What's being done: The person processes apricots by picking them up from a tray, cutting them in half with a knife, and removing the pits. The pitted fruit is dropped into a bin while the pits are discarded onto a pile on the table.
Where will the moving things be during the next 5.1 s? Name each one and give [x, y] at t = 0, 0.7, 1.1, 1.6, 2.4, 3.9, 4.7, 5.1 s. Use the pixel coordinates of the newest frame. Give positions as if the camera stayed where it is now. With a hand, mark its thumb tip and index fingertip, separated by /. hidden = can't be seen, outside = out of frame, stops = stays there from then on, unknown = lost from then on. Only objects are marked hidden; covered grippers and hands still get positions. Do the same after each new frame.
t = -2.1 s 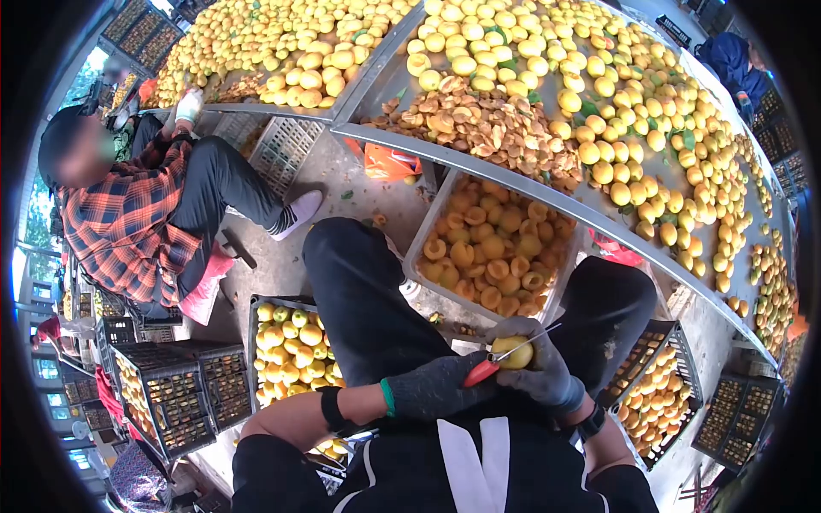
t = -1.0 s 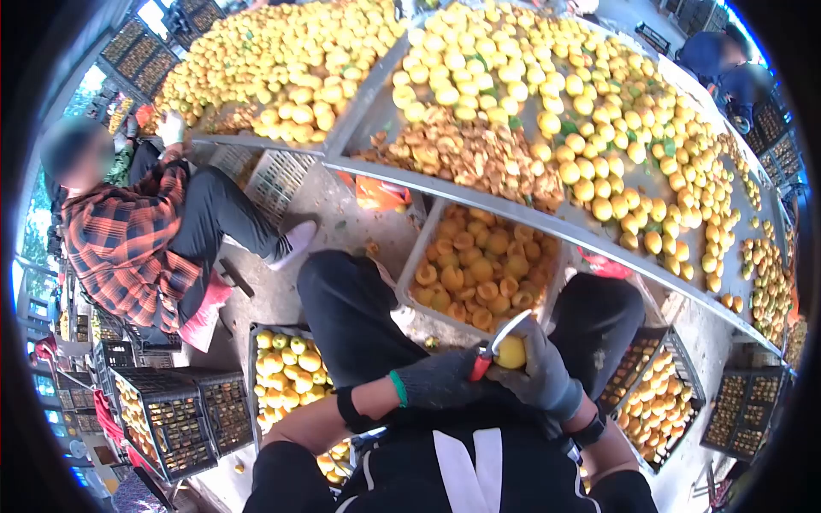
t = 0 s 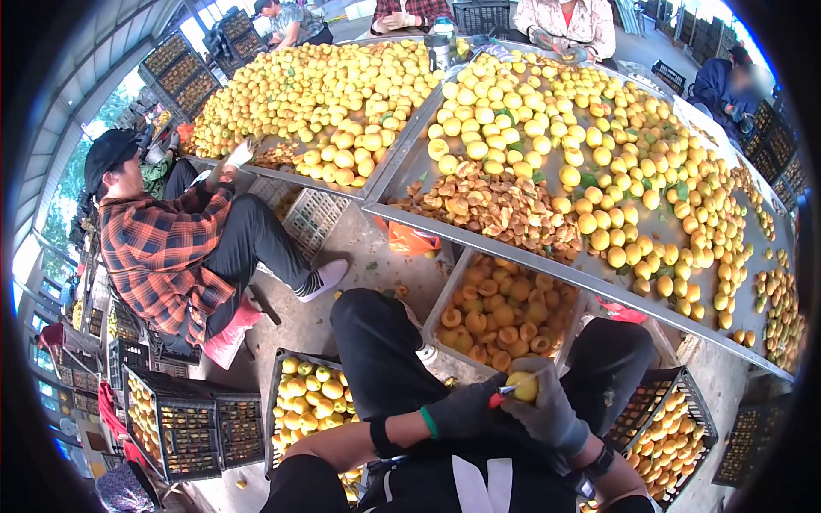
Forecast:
yellow apricot: [522, 386] [551, 352] [556, 365] [545, 374] [542, 370] [541, 355] [530, 357] [521, 362]
red-handled curved knife: [504, 392] [481, 338] [508, 388] [502, 397] [508, 385] [521, 374] [506, 376] [502, 376]
left hand: [507, 416]/[508, 386] [497, 371]/[493, 353] [509, 407]/[511, 371] [503, 414]/[501, 393] [507, 402]/[509, 385] [525, 401]/[527, 376] [508, 389]/[504, 368] [505, 389]/[499, 369]
right hand: [503, 409]/[518, 372] [565, 351]/[551, 330] [548, 386]/[555, 343] [530, 403]/[546, 354] [526, 392]/[542, 348] [544, 370]/[530, 339] [533, 366]/[526, 339] [513, 370]/[526, 340]

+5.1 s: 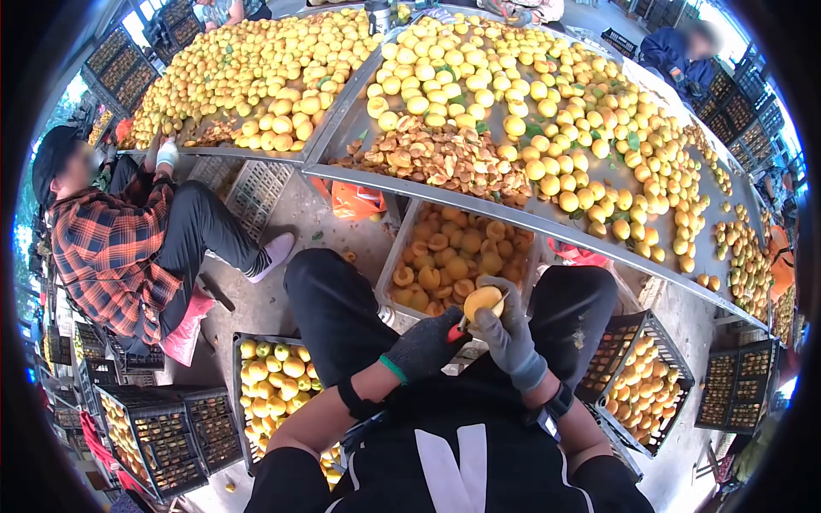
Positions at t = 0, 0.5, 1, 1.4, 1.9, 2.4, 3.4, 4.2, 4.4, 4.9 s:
yellow apricot: [484, 305] [490, 315] [473, 342] [487, 346] [503, 327] [479, 323] [517, 326] [517, 325] [522, 325] [516, 348]
red-handled curved knife: [464, 326] [447, 319] [466, 365] [481, 394] [487, 358] [488, 337] [475, 315] [458, 300] [473, 328] [468, 337]
left hand: [470, 339]/[460, 319] [451, 327]/[443, 307] [471, 361]/[490, 315] [476, 349]/[505, 341] [504, 337]/[514, 312] [485, 342]/[494, 288] [514, 320]/[519, 295] [469, 324]/[466, 305] [474, 339]/[460, 316] [483, 364]/[477, 319]
right hand: [476, 314]/[485, 282] [511, 286]/[479, 303] [457, 360]/[463, 317] [461, 363]/[471, 320] [492, 319]/[505, 286] [456, 335]/[459, 288] [546, 286]/[517, 294] [498, 353]/[514, 297] [514, 346]/[526, 294] [496, 370]/[510, 327]

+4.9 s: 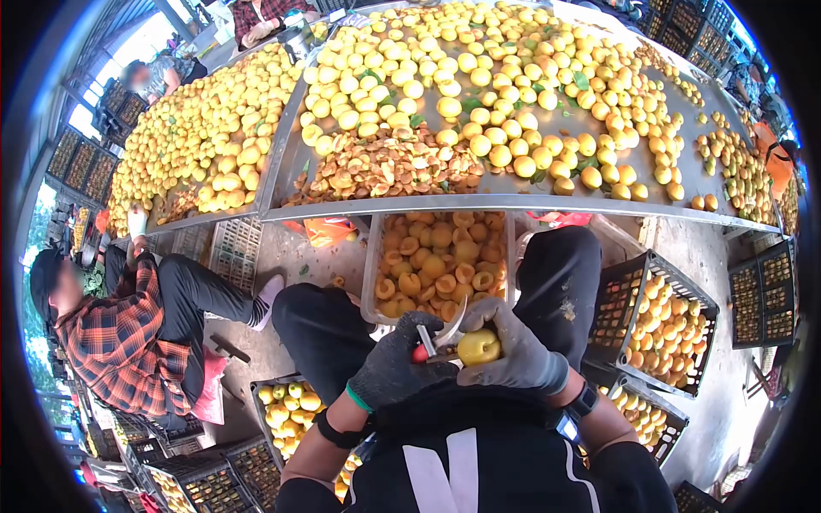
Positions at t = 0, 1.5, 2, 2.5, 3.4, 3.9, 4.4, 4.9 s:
yellow apricot: [478, 348] [477, 333] [472, 340] [462, 323] [462, 293] [465, 311] [453, 350] [456, 324]
red-handled curved knife: [432, 345] [440, 359] [444, 364] [444, 341] [449, 309] [436, 310] [450, 379] [431, 321]
left hand: [454, 369]/[438, 324] [441, 372]/[436, 359] [449, 379]/[445, 356] [451, 349]/[452, 330] [459, 318]/[444, 305] [456, 328]/[425, 290] [441, 354]/[464, 334] [455, 322]/[448, 299]
right hand: [463, 375]/[466, 328] [457, 370]/[466, 313] [450, 374]/[462, 322] [455, 356]/[456, 299] [464, 301]/[452, 279] [488, 287]/[456, 300] [463, 333]/[433, 332] [461, 296]/[445, 300]

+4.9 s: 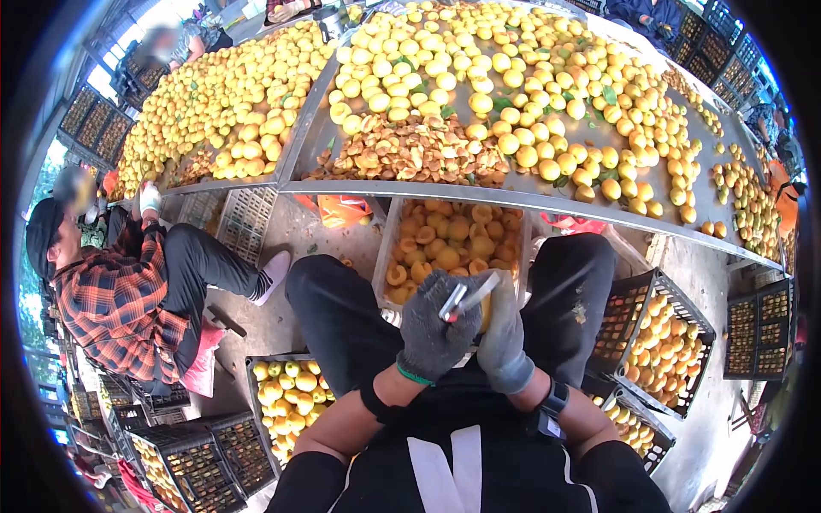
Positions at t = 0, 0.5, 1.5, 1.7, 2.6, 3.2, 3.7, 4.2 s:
yellow apricot: [481, 312] [471, 323] [494, 313] [500, 311] [491, 318] [494, 305] [503, 284] [517, 302]
red-handled curved knife: [458, 307] [479, 363] [480, 350] [453, 300] [475, 352] [449, 305] [443, 259] [425, 281]
left hand: [482, 309]/[477, 285] [477, 341]/[497, 310] [507, 331]/[512, 306] [489, 290]/[494, 279] [487, 339]/[514, 312] [504, 309]/[500, 282] [471, 271]/[478, 249] [448, 296]/[455, 282]
right hand: [488, 285]/[470, 288] [479, 290]/[449, 299] [487, 301]/[492, 287] [526, 273]/[509, 284] [479, 313]/[479, 291] [512, 286]/[509, 277] [516, 251]/[494, 264] [491, 331]/[506, 285]

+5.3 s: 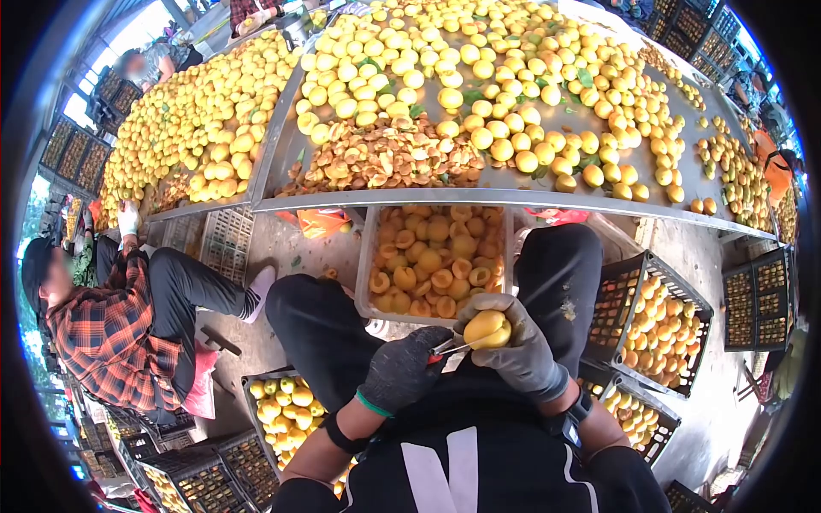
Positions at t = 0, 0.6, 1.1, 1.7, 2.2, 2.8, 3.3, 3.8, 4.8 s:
yellow apricot: [488, 331] [480, 310] [474, 308] [467, 305] [475, 291] [477, 297] [475, 317] [468, 321] [464, 317]
red-handled curved knife: [446, 351] [447, 330] [444, 324] [447, 320] [454, 314] [453, 320] [460, 344] hidden hidden
left hand: [444, 357]/[443, 334] [440, 342]/[443, 319] [435, 329]/[438, 309] [448, 330]/[437, 304] [451, 322]/[439, 262] [449, 329]/[453, 270] [468, 342]/[469, 282] [456, 334]/[467, 283] [459, 341]/[445, 287]
right hand: [474, 361]/[476, 306] [472, 331]/[481, 285] [458, 325]/[468, 280] [473, 299]/[465, 289] [465, 301]/[466, 274] [456, 313]/[472, 276] [454, 329]/[460, 297] [466, 315]/[457, 301] [449, 326]/[457, 305]

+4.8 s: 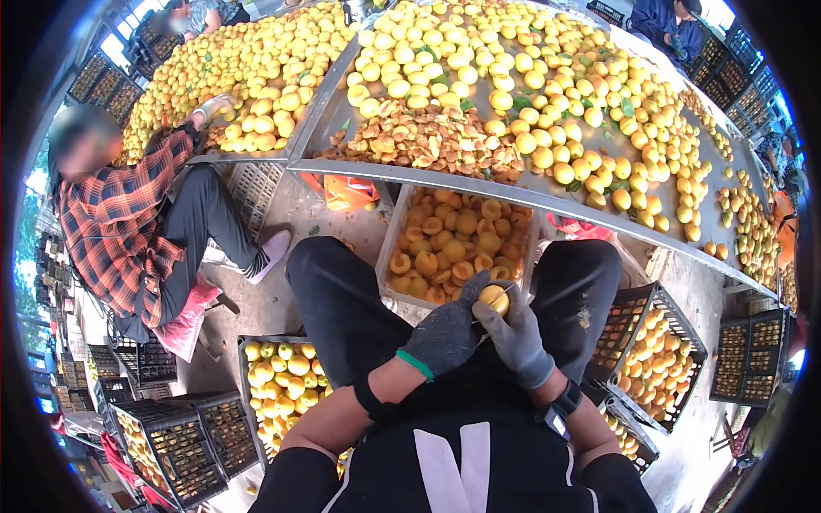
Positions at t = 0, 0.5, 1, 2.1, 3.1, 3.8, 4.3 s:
yellow apricot: [493, 301] [493, 301] [493, 302] [514, 281] [506, 257] [501, 309] [509, 289]
red-handled curved knife: hidden hidden hidden [451, 273] [442, 254] stops
left hand: [481, 326]/[478, 270] [479, 320]/[484, 270] [478, 311]/[485, 269] [471, 295]/[461, 251] [510, 261]/[494, 219] [505, 324]/[498, 281] [522, 296]/[512, 271]
right hand: [478, 308]/[487, 290] [493, 297]/[482, 287] [492, 301]/[481, 299] [536, 269]/[506, 276] [522, 248]/[495, 258] [510, 265]/[478, 276] [523, 270]/[515, 272]

